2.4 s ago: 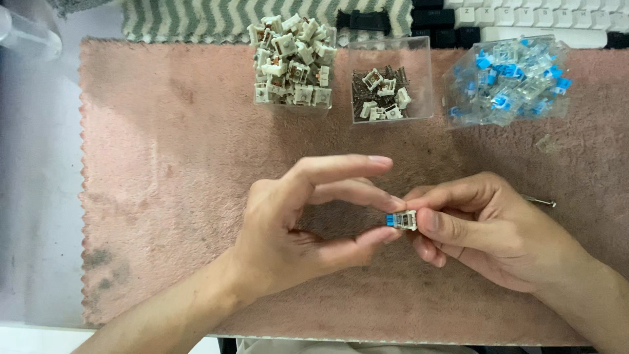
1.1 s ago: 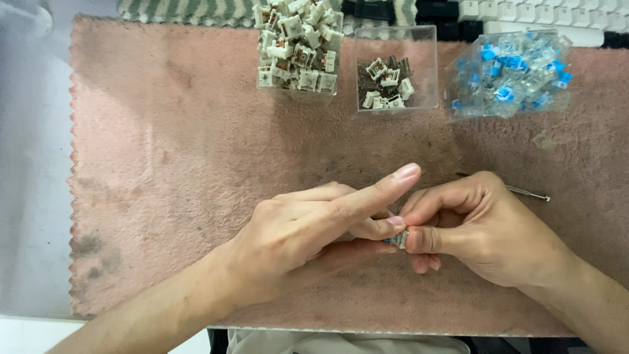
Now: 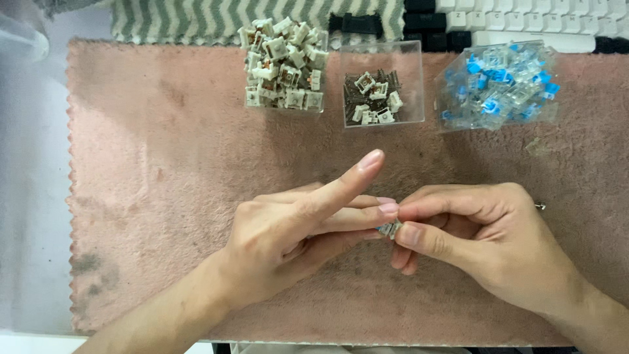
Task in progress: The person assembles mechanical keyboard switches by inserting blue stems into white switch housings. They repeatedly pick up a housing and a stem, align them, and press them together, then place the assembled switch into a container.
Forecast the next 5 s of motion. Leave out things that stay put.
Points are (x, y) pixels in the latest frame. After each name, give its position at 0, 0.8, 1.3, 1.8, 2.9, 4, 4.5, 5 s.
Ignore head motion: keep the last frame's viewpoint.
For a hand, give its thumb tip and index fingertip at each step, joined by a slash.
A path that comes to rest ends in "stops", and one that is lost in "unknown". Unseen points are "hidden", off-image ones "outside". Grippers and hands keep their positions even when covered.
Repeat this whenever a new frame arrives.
white switch bottom housing: (394, 229) (397, 229) (388, 227) (386, 229) (376, 219) (394, 251) (393, 226) (392, 219)
blue switch stem: (380, 229) (377, 224) (375, 221) hidden (364, 219) (383, 249) (379, 228) (379, 222)
clear switch top housing: (386, 229) (389, 229) (381, 224) (380, 227) (370, 218) (388, 250) (385, 228) (386, 221)
left hand: (373, 233)/(381, 190) (378, 237)/(369, 125) (373, 238)/(381, 218) (371, 246)/(376, 227) (369, 245)/(358, 189) (372, 259)/(387, 225) (375, 242)/(367, 192) (379, 228)/(373, 184)
right hand: (402, 233)/(382, 225) (400, 244)/(404, 220) (399, 240)/(397, 212) (408, 241)/(397, 214) (402, 236)/(384, 210) (401, 252)/(406, 233) (404, 226)/(401, 207) (410, 226)/(402, 205)

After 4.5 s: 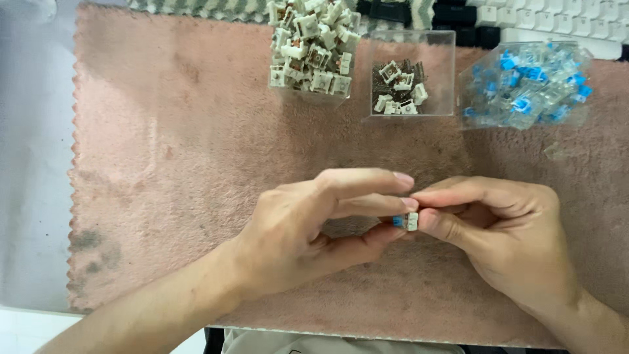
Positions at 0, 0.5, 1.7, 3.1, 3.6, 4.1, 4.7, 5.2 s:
white switch bottom housing: (413, 221) (412, 214) (425, 209) (423, 217) (420, 222) (415, 223) (419, 222) (414, 221)
left hand: (397, 236)/(397, 183) (400, 222)/(403, 176) (410, 230)/(408, 201) (407, 224)/(423, 202) (402, 229)/(422, 211) (396, 228)/(416, 209) stops
right hand: (420, 222)/(418, 202) (425, 223)/(418, 201) (441, 225)/(434, 199) (434, 231)/(432, 211) (434, 235)/(430, 212) (426, 233)/(424, 214) (431, 233)/(427, 213) (426, 232)/(424, 213)

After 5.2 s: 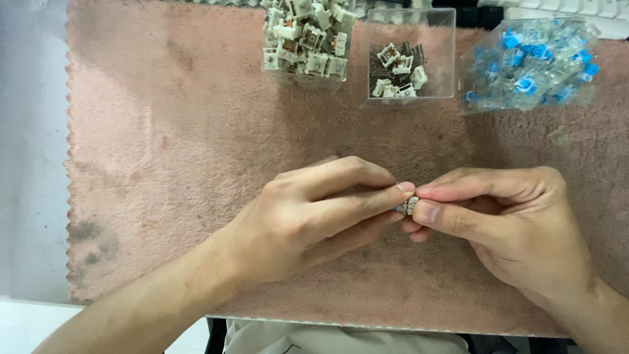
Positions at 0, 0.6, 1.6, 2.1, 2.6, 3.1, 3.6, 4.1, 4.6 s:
white switch bottom housing: (411, 206) (407, 208) (419, 200) (417, 205) (416, 204) (413, 208) (417, 213) (411, 212) (401, 227)
clear switch top housing: (403, 207) (399, 210) (411, 202) (409, 205) (407, 205) (406, 208) (407, 212) (403, 213) (395, 227)
left hand: (394, 216)/(410, 190) (390, 220)/(407, 193) (397, 213)/(420, 177) (401, 217)/(420, 187) (394, 213)/(424, 183) (403, 225)/(423, 193) (409, 234)/(417, 179) (400, 225)/(405, 198) (382, 237)/(401, 215)
right hand: (424, 217)/(421, 198) (421, 218)/(417, 200) (436, 201)/(424, 194) (433, 201)/(417, 189) (431, 201)/(419, 195) (425, 207)/(415, 200) (423, 225)/(416, 206) (419, 231)/(414, 208) (415, 238)/(414, 222)

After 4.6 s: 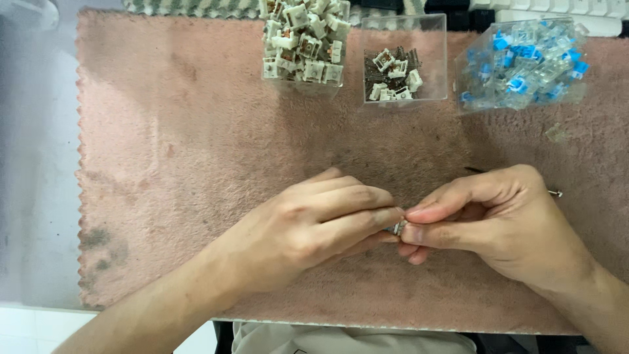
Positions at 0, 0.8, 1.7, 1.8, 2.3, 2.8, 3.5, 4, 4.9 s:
white switch bottom housing: (401, 228) (409, 233) (415, 212) (413, 213) (401, 211) (400, 222) (398, 198) (390, 179) (381, 165)
blue switch stem: (393, 222) (393, 233) (411, 228) (411, 229) (403, 224) (400, 233) (415, 203) (416, 190) (433, 180)
clear switch top housing: (395, 228) (402, 235) (414, 221) (413, 223) (403, 219) (401, 230) (410, 201) (418, 187) (432, 181)
left hand: (381, 238)/(400, 216) (392, 246)/(409, 222) (401, 233)/(411, 196) (402, 233)/(411, 193) (389, 221)/(398, 214) (380, 217)/(394, 224) (399, 222)/(400, 189) (391, 208)/(398, 175) (383, 201)/(391, 155)
right hand: (416, 238)/(414, 222) (420, 241)/(420, 226) (432, 229)/(454, 204) (426, 229)/(448, 196) (425, 221)/(411, 208) (418, 227)/(411, 217) (415, 214)/(407, 186) (424, 205)/(419, 179) (451, 189)/(430, 170)

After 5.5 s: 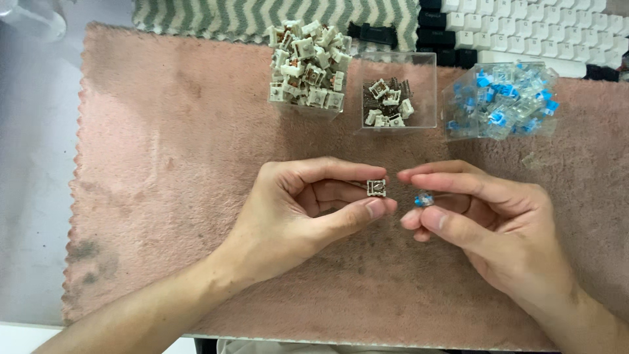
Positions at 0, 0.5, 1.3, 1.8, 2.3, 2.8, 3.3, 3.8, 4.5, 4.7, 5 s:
white switch bottom housing: (376, 188) (378, 192) (374, 188) (347, 168) (339, 161) (340, 167) (360, 190) (363, 188) (366, 196) stops
blue switch stem: (421, 200) (427, 195) (370, 206) (336, 212) (336, 212) (355, 217) (415, 180) (405, 197) (393, 202) (392, 202) (384, 199)
clear switch top housing: (426, 200) (426, 194) (407, 196) (387, 207) (382, 205) stops
left hand: (376, 213)/(385, 178) (378, 213)/(387, 183) (375, 210)/(385, 181) (346, 185)/(359, 160) (341, 181)/(351, 153) (338, 192)/(353, 158) (352, 214)/(372, 178) (356, 211)/(374, 178) (363, 217)/(376, 187) stops
right hand: (428, 220)/(416, 184) (443, 191)/(417, 169) (419, 208)/(403, 178) (398, 216)/(386, 201) (388, 220)/(384, 188) (361, 226)/(357, 215) (426, 187)/(408, 175) (415, 208)/(408, 188) (397, 212)/(396, 194) (402, 205)/(393, 191) (397, 204)/(385, 191)

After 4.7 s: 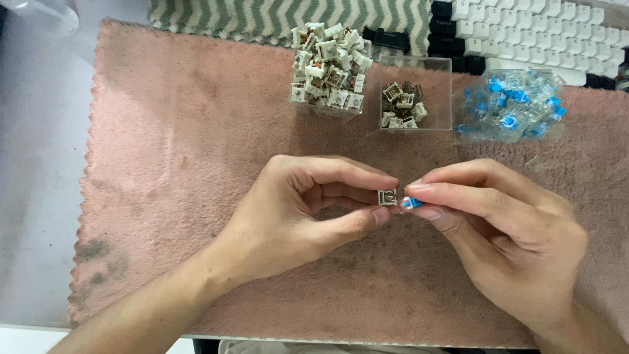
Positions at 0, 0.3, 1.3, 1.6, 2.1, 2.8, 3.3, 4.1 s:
white switch bottom housing: (387, 198) (387, 199) (392, 204) (395, 206) (400, 202) (403, 192) (401, 193) (393, 199)
left hand: (387, 220)/(398, 189) (385, 220)/(397, 192) (393, 224)/(394, 199) (388, 216)/(398, 199) (389, 215)/(404, 174) (387, 218)/(403, 166) (397, 213)/(403, 185) (393, 213)/(409, 186)
right hand: (422, 206)/(414, 192) (417, 205)/(407, 192) (406, 212)/(412, 203) (409, 216)/(409, 205) (402, 219)/(415, 197) (409, 214)/(420, 193) (417, 204)/(425, 187) (427, 199)/(421, 195)

